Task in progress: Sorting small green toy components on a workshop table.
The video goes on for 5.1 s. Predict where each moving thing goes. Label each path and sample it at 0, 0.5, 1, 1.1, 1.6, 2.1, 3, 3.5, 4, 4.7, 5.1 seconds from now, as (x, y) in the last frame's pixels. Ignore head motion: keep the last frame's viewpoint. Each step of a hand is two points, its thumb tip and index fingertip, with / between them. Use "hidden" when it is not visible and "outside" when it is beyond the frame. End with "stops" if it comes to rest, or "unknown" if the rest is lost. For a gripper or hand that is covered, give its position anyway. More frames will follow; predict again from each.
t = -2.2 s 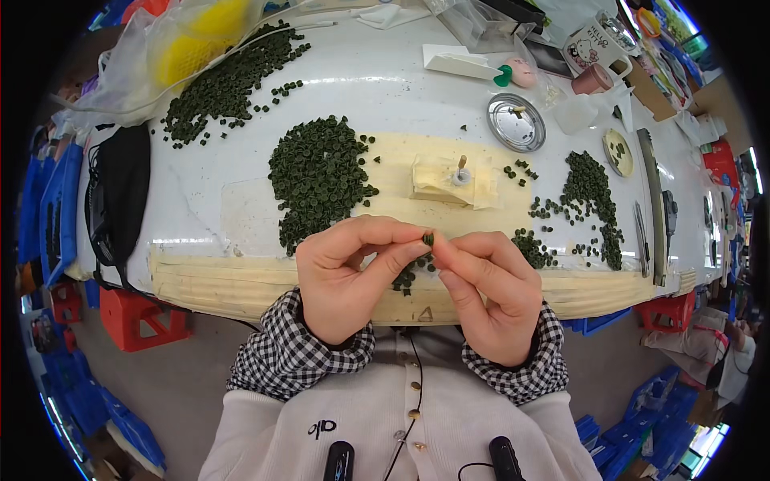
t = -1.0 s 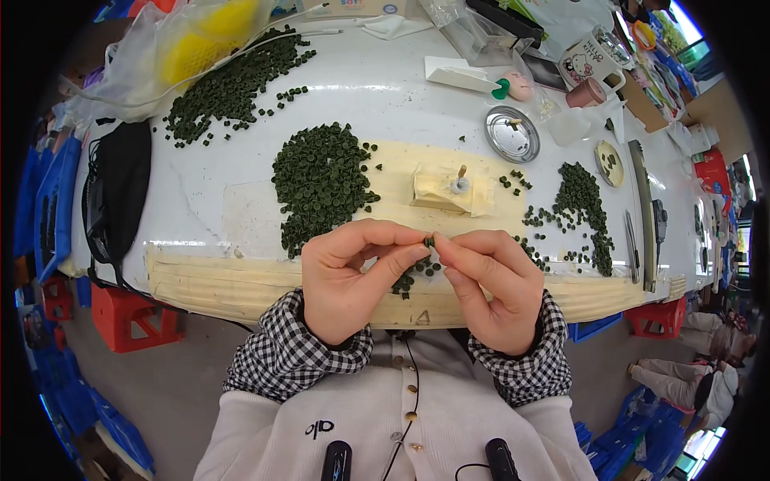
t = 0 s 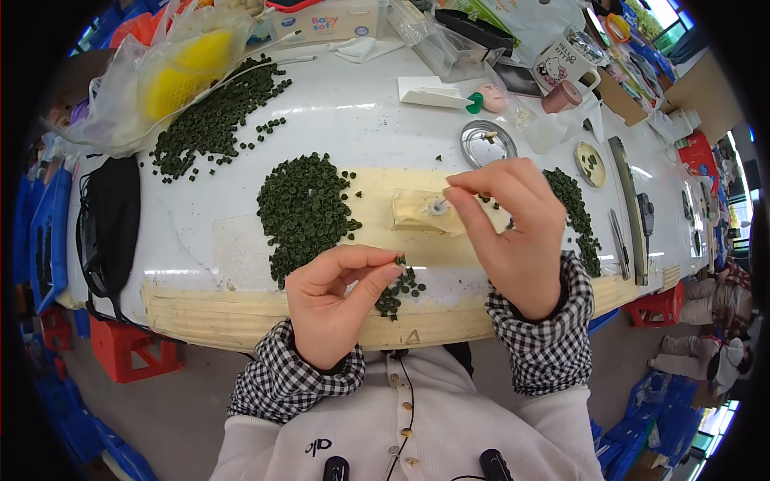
small green cone piece: (401, 260) (404, 262) (407, 264) (406, 263) (402, 261) (398, 257) (410, 270) (414, 270) (413, 269) (414, 272) (411, 275)
thin needle applicator with brown handle: (446, 198) (429, 254) (419, 257) (419, 258) (452, 195) (445, 195) stops
right hand: (458, 197)/(466, 185) (452, 237)/(445, 227) (425, 246)/(434, 238) (431, 249)/(433, 238) (465, 184)/(474, 179) (450, 271)/(442, 242) (434, 298)/(418, 264) (440, 297)/(422, 264) (438, 296)/(421, 264) (440, 298)/(421, 265) (441, 302)/(429, 267)

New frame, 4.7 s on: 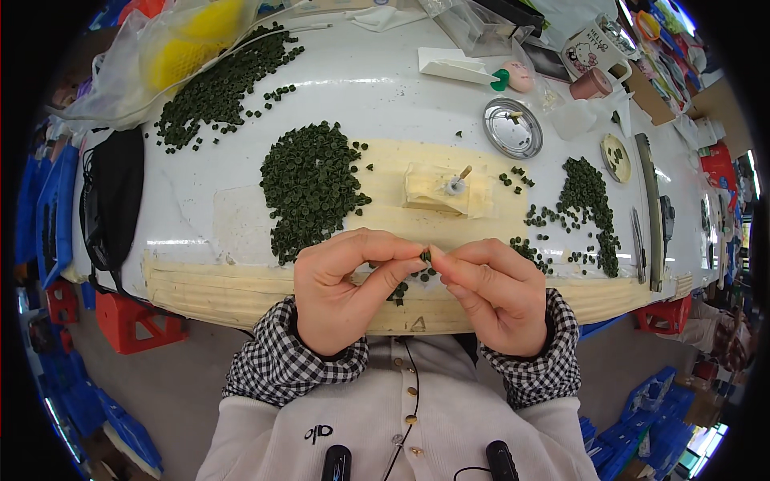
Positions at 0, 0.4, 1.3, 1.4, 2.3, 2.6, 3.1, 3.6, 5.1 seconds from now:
small green cone piece: hidden hidden hidden hidden (409, 234) (410, 232) (417, 241) (424, 247) (317, 188)
left hand: (405, 267)/(413, 251) (403, 267)/(409, 252) (339, 248)/(341, 236) (350, 231)/(351, 222) (392, 235)/(412, 222) (393, 239)/(411, 215) (404, 251)/(415, 222) (414, 263)/(422, 234) (313, 203)/(311, 177)
right hand: (451, 285)/(434, 249) (452, 289)/(442, 251) (540, 212)/(543, 207) (539, 211)/(545, 208) (463, 266)/(464, 244) (450, 253)/(449, 233) (442, 252)/(443, 235) (440, 255)/(441, 235) (401, 240)/(398, 224)

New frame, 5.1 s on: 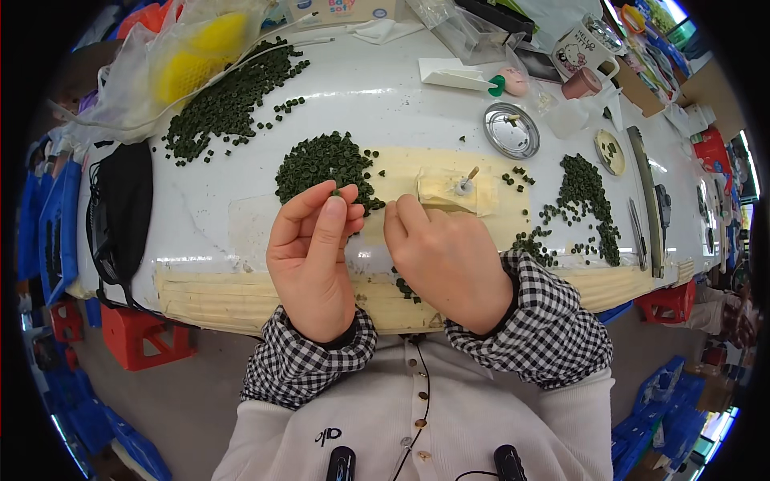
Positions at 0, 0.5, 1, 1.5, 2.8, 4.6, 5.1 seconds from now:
thin needle applicator with brown handle: (472, 174) (472, 174) (472, 174) (472, 174) (472, 174) (475, 172) (454, 237)
small green cone piece: (336, 194) (409, 236) (417, 244) (422, 241) (426, 237) stops
small green toy piece: hidden (437, 220) (441, 218) (432, 237) hidden hidden hidden
left hand: (333, 207)/(329, 183) (399, 246)/(404, 219) (408, 258)/(414, 233) (412, 260)/(413, 234) (412, 253)/(416, 227) (411, 250)/(415, 232) (417, 256)/(419, 235)
right hand: (414, 241)/(410, 227) (446, 230)/(436, 209) (450, 231)/(446, 211) (442, 243)/(442, 228) (439, 260)/(437, 235) (476, 177)/(480, 164) (478, 215)/(475, 209)

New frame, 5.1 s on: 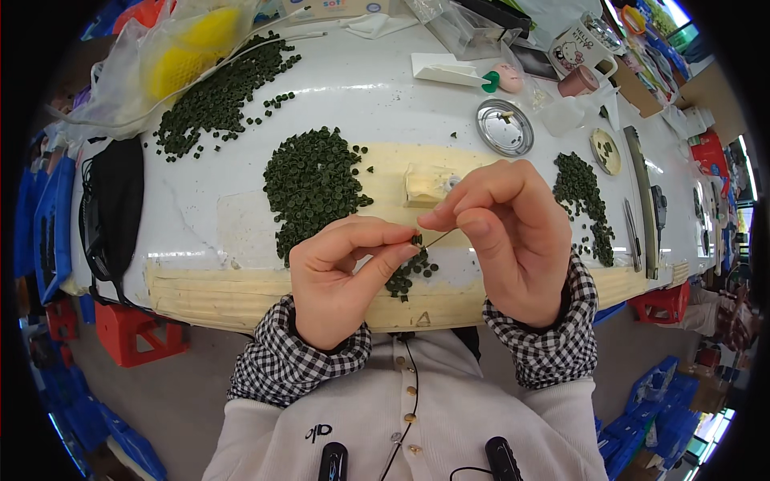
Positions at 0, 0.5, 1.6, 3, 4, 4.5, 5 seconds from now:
thin needle applicator with brown handle: (439, 237) hidden (457, 170) (457, 170) (457, 170) (457, 170) (468, 178)
small green cone piece: (416, 239) (417, 242) (413, 235) (418, 240) (386, 259) (393, 256) (418, 229)
left hand: (404, 255)/(405, 233) (404, 256)/(405, 234) (397, 250)/(401, 227) (404, 255)/(407, 233) (370, 269)/(375, 254) (383, 269)/(385, 248) (403, 243)/(406, 220)
right hand: (463, 215)/(462, 208) (452, 218)/(453, 207) (434, 272)/(424, 235) (440, 271)/(430, 240) (520, 215)/(526, 211) (519, 204)/(525, 196) (487, 174)/(499, 167)

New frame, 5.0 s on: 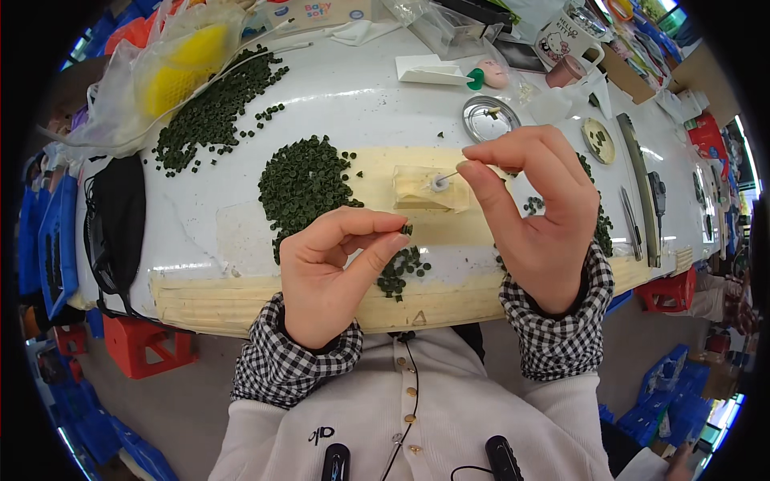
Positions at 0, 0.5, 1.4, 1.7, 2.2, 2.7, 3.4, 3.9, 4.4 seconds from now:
thin needle applicator with brown handle: (450, 176) (424, 223) (448, 171) stops
small green cone piece: (407, 228) (401, 225) (392, 220) (398, 223) (392, 250) hidden hidden hidden hidden
small green toy piece: hidden hidden hidden hidden hidden hidden (472, 238) (456, 235) (429, 249)
right hand: (469, 171)/(481, 162) (446, 205)/(448, 195) (456, 205)/(455, 176) (426, 256)/(409, 216) (521, 211)/(525, 198) (522, 207)/(529, 203) (473, 250)/(465, 224) (456, 254)/(452, 228) (431, 264)/(429, 239)

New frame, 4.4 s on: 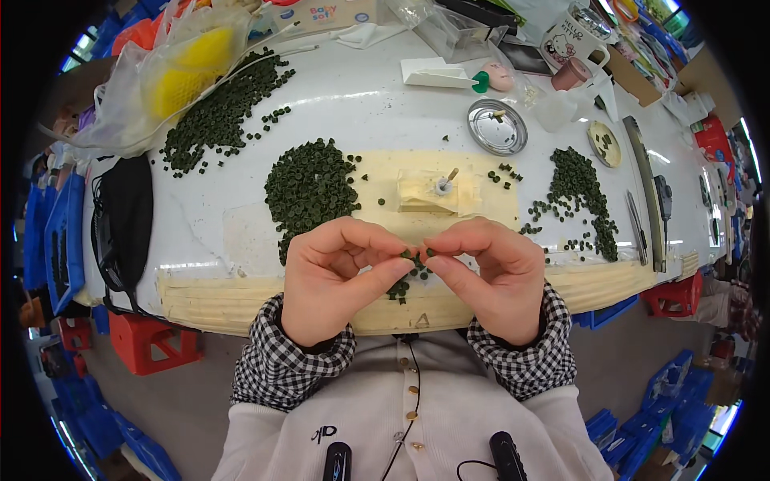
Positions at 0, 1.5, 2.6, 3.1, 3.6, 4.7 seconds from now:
thin needle applicator with brown handle: (452, 176) (452, 176) (452, 176) (452, 176) (467, 182) (446, 178)
small green cone piece: (407, 254) (401, 235) (407, 241) (400, 232) (403, 235) (409, 240)
left hand: (399, 266)/(398, 244) (390, 248)/(393, 227) (395, 256)/(398, 236) (385, 242)/(391, 228) (391, 250)/(393, 230) (394, 254)/(399, 234)
right hand: (433, 267)/(431, 243) (425, 260)/(409, 231) (426, 266)/(409, 241) (477, 200)/(478, 171) (489, 178)/(499, 164) (450, 173)/(464, 170)

